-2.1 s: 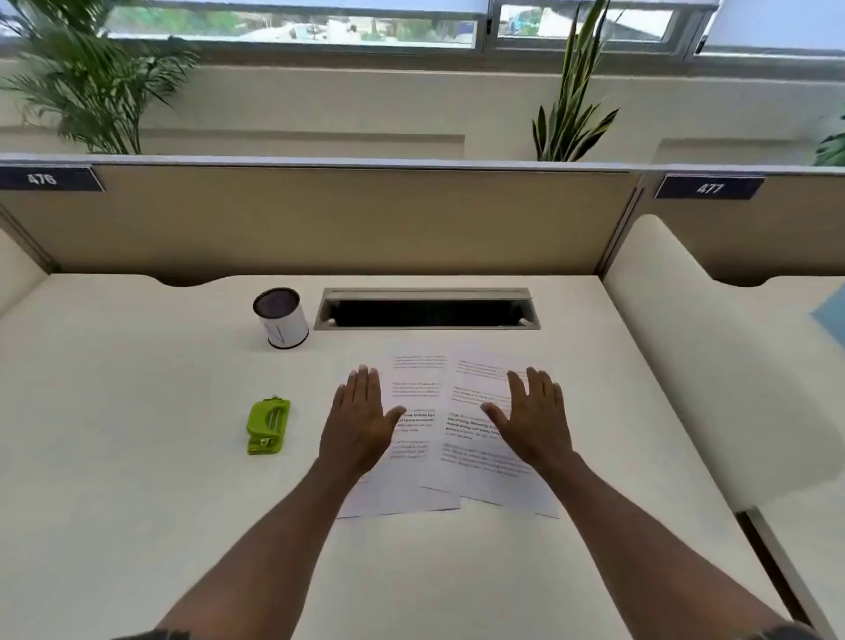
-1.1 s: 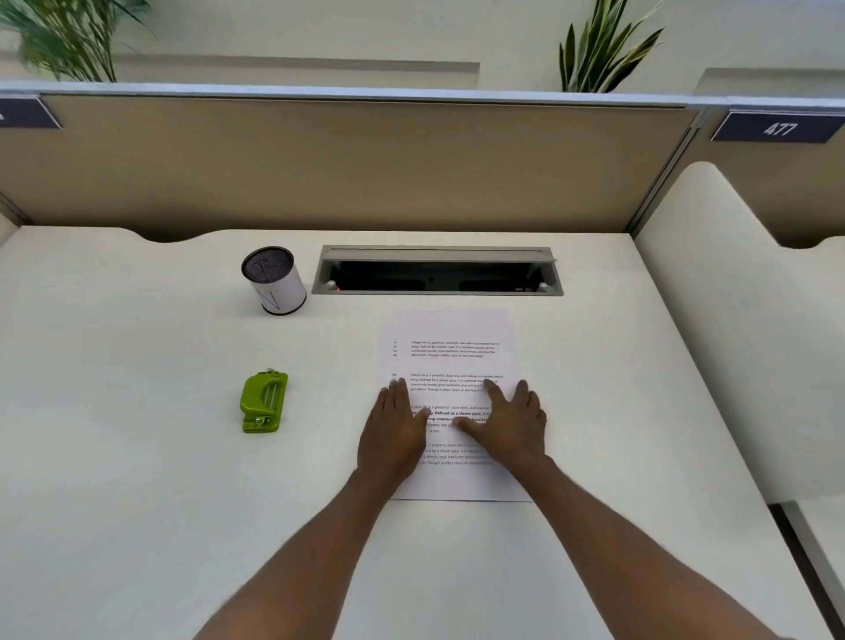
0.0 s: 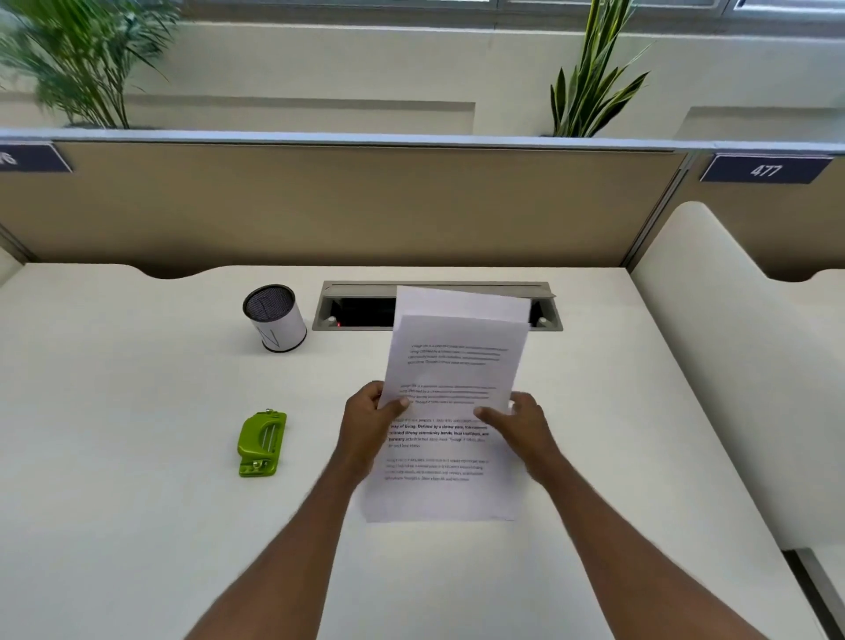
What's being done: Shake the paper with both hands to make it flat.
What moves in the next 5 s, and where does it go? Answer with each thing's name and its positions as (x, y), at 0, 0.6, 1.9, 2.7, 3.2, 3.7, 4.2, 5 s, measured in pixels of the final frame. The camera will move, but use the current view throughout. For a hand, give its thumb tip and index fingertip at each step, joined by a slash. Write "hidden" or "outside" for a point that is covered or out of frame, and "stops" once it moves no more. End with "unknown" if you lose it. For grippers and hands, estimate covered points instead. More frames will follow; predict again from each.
stack of printed paper sheets: (449, 402) (458, 284) (467, 346) (467, 321) (464, 395) (464, 381) (473, 362) (496, 318)
left hand: (408, 403)/(406, 394) (410, 314)/(407, 301) (362, 285)/(359, 265) (366, 315)/(367, 310) (387, 407)/(386, 397) (396, 407)/(388, 395) (387, 373)/(382, 361) (438, 294)/(437, 295)
right hand: (472, 406)/(490, 393) (488, 321)/(488, 318) (528, 351)/(523, 361) (592, 303)/(585, 292) (546, 391)/(540, 380) (524, 418)/(523, 395) (557, 367)/(552, 361) (600, 271)/(592, 263)

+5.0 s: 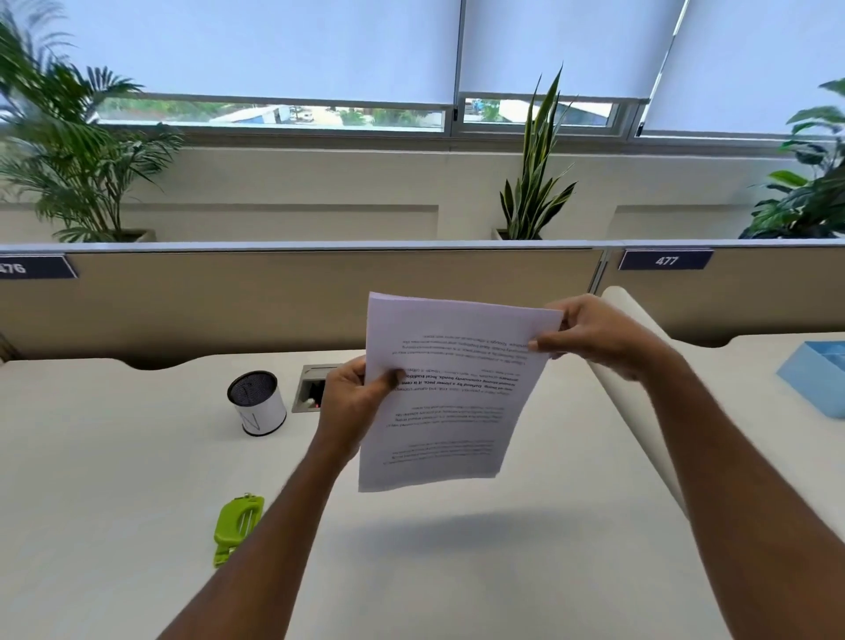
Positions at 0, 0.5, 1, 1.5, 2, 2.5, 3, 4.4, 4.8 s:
stack of printed paper sheets: (449, 389) (462, 371) (445, 423) (445, 418) (447, 427) (436, 401) (436, 429) (462, 427) (450, 414)
left hand: (404, 372)/(403, 372) (406, 382)/(387, 409) (399, 434)/(395, 430) (380, 395)/(380, 384) (380, 376)/(382, 372) (364, 377)/(356, 389) (375, 453)/(373, 451) (412, 413)/(410, 427) (417, 387)/(420, 398)
right hand: (528, 348)/(522, 342) (490, 374)/(489, 368) (482, 432)/(476, 428) (492, 410)/(488, 416) (489, 397)/(485, 413) (538, 411)/(540, 414) (506, 424)/(506, 423) (502, 366)/(502, 379) (524, 378)/(523, 378)

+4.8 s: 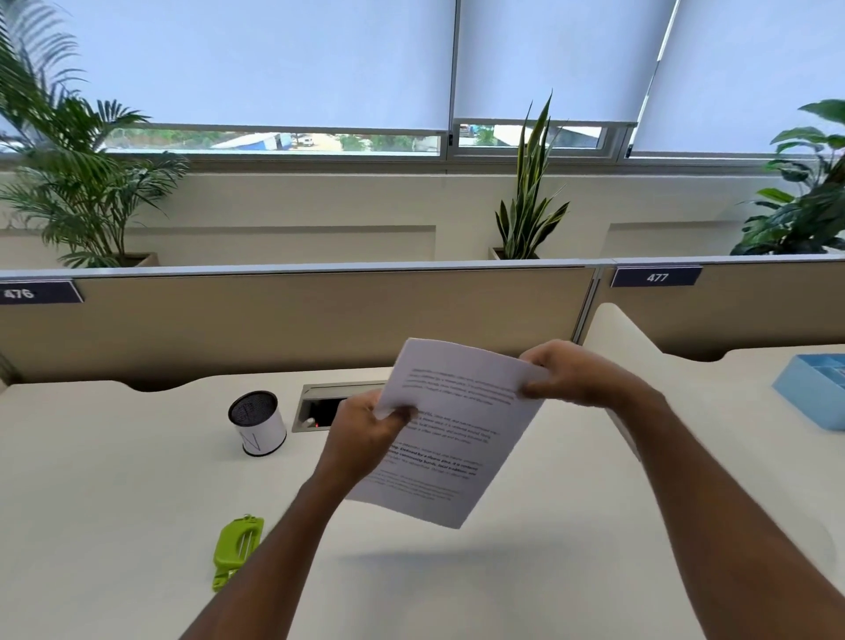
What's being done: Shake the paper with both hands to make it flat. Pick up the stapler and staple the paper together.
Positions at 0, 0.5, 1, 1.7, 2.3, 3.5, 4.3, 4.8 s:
stack of printed paper sheets: (446, 430) (439, 402) (442, 468) (421, 522) (424, 532) (439, 534) (434, 536) (427, 538)
green hole punch (stapler): (236, 549) (236, 549) (236, 549) (236, 549) (228, 557) (353, 511) stops
left hand: (414, 404)/(417, 415) (397, 397)/(397, 391) (404, 476)/(402, 473) (377, 527)/(373, 505) (270, 520)/(257, 503) (351, 509)/(340, 514) stops
right hand: (518, 393)/(517, 394) (486, 414)/(477, 402) (476, 482)/(471, 477) (469, 538)/(454, 527) (472, 542)/(458, 534) (485, 547)/(474, 535) (478, 551)/(467, 533) (469, 551)/(459, 536)

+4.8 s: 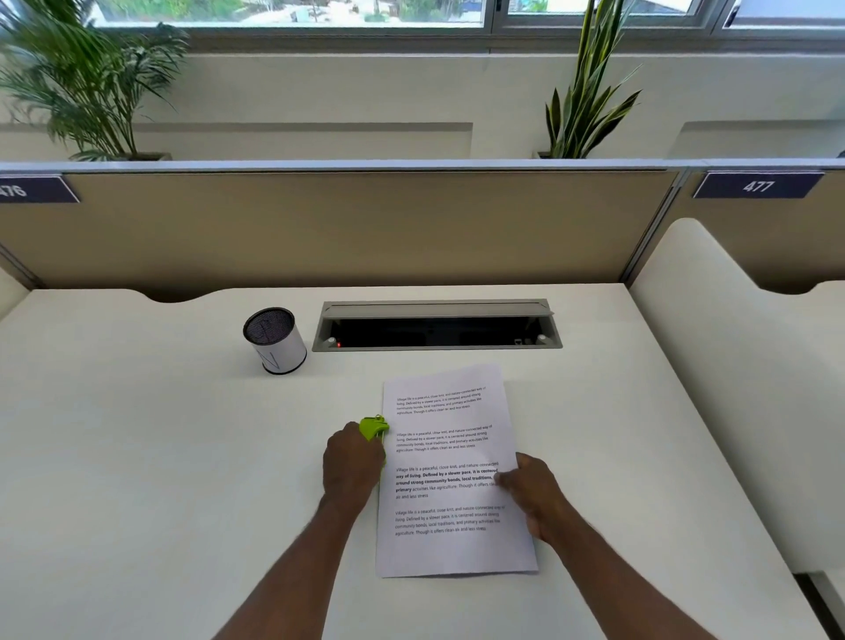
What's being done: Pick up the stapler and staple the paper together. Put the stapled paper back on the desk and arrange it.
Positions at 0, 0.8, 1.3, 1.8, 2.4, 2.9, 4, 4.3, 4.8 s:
stack of printed paper sheets: (452, 468) (434, 467) (435, 468) (475, 451) (551, 436) (576, 431) stops
green hole punch (stapler): (374, 435) (370, 445) (371, 444) (374, 448) (372, 448) (372, 448) (375, 439) (376, 439) (344, 437)
left hand: (374, 435)/(366, 444) (375, 435)/(353, 450) (378, 433)/(357, 450) (380, 425)/(352, 436) (499, 426)/(498, 432) (525, 419)/(516, 414) (378, 431)/(359, 447) (376, 430)/(360, 446) (340, 427)/(327, 445)
right hand: (496, 485)/(486, 470) (480, 485)/(470, 471) (481, 485)/(470, 473) (520, 474)/(506, 454) (609, 454)/(597, 453) (629, 436)/(626, 435) (429, 461)/(451, 427) (429, 463)/(453, 429) (437, 464)/(458, 434)

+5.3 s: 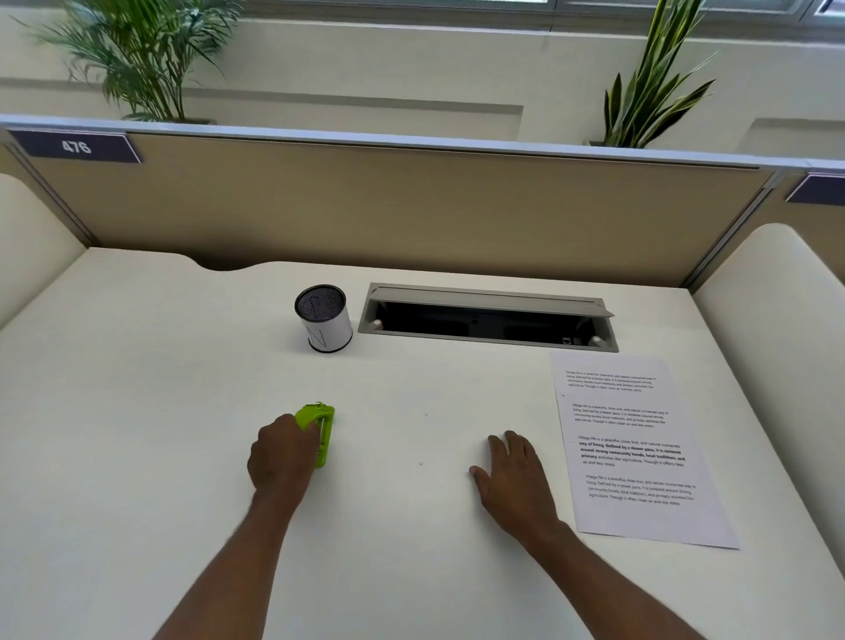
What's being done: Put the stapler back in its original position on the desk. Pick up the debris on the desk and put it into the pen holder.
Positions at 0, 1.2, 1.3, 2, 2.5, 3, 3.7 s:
left hand: (312, 424)/(298, 439) (412, 458)/(410, 462) (413, 457)/(410, 467) (418, 448)/(416, 462) (394, 444)/(400, 439) (302, 292)/(307, 299) (302, 300)/(316, 298)
right hand: (475, 464)/(494, 436) (435, 409)/(435, 421) (436, 408)/(436, 419) (449, 422)/(454, 434) (437, 416)/(444, 431) (340, 278)/(336, 292) (335, 289)/(334, 296)

